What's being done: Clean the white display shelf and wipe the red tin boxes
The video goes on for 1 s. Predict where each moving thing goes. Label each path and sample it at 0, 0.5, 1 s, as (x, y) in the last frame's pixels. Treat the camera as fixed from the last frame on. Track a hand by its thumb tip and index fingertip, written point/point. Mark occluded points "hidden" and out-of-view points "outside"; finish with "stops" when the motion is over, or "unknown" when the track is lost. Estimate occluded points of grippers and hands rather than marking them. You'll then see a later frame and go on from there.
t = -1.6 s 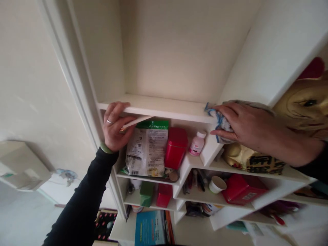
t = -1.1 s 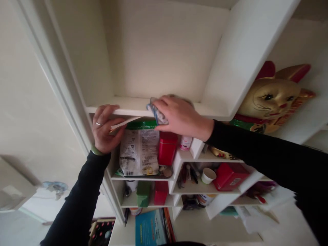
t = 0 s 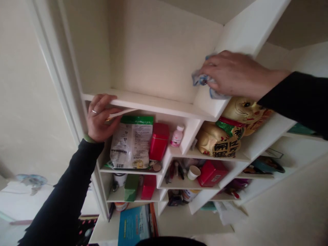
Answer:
grey and blue cleaning cloth: (206, 80) (207, 113) (221, 80)
right hand: (206, 84)/(201, 79) (197, 111)/(202, 114) (216, 104)/(213, 76)

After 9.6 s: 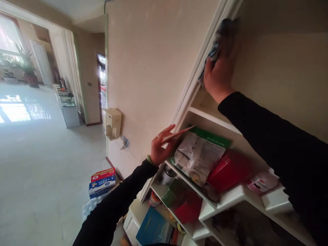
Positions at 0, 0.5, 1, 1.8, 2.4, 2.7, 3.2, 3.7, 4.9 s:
grey and blue cleaning cloth: (218, 42) (192, 100) (191, 111) (191, 110) (327, 168) outside outside outside (238, 115)
red and white paper card: (178, 134) (188, 142) (176, 143) (179, 137) (215, 119) (211, 117) (207, 118) (204, 120) (209, 123)
left hand: (176, 139)/(177, 135) (187, 149)/(189, 141) (176, 149)/(176, 138) (185, 144)/(182, 136) (219, 127)/(211, 117) (215, 125)/(208, 115) (206, 125)/(203, 123) (206, 125)/(206, 118) (204, 125)/(211, 120)
right hand: (210, 58)/(223, 35) (193, 115)/(188, 106) (188, 113)/(187, 110) (193, 110)/(189, 111) (327, 179)/(306, 166) outside outside outside (232, 113)/(234, 121)

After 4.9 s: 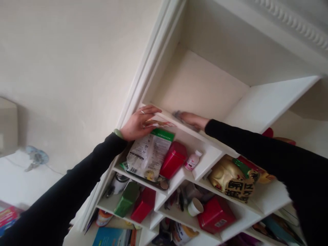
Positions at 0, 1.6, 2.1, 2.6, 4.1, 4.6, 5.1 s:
grey and blue cleaning cloth: (178, 115) (210, 129) (193, 125) (229, 82) (237, 85) (236, 83) (212, 112)
right hand: (174, 113)/(176, 120) (216, 112)/(212, 107) (193, 123)/(187, 123) (231, 83)/(234, 74) (226, 94)/(241, 87) (224, 86)/(241, 80) (193, 119)/(212, 111)

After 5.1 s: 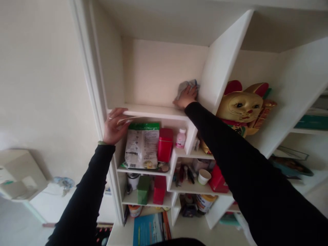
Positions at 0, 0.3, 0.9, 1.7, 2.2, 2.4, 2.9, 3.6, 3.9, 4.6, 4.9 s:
grey and blue cleaning cloth: (187, 88) (182, 97) (151, 80) (164, 90) (129, 51) (127, 49) (129, 96) (101, 31) (119, 46) (119, 29) (118, 17)
right hand: (171, 102)/(186, 87) (177, 99)/(182, 94) (153, 95)/(148, 81) (168, 101)/(159, 93) (135, 71)/(130, 54) (125, 68)/(123, 50) (133, 104)/(127, 105) (100, 40)/(96, 17) (112, 45)/(113, 33) unknown

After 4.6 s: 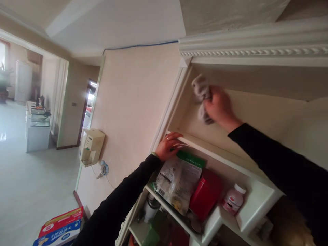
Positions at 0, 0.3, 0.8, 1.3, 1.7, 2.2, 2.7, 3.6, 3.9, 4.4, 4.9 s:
grey and blue cleaning cloth: (203, 78) (209, 72) (181, 72) (173, 89) (170, 92) (191, 44) (322, 40) (192, 48) (176, 45) outside (243, 41)

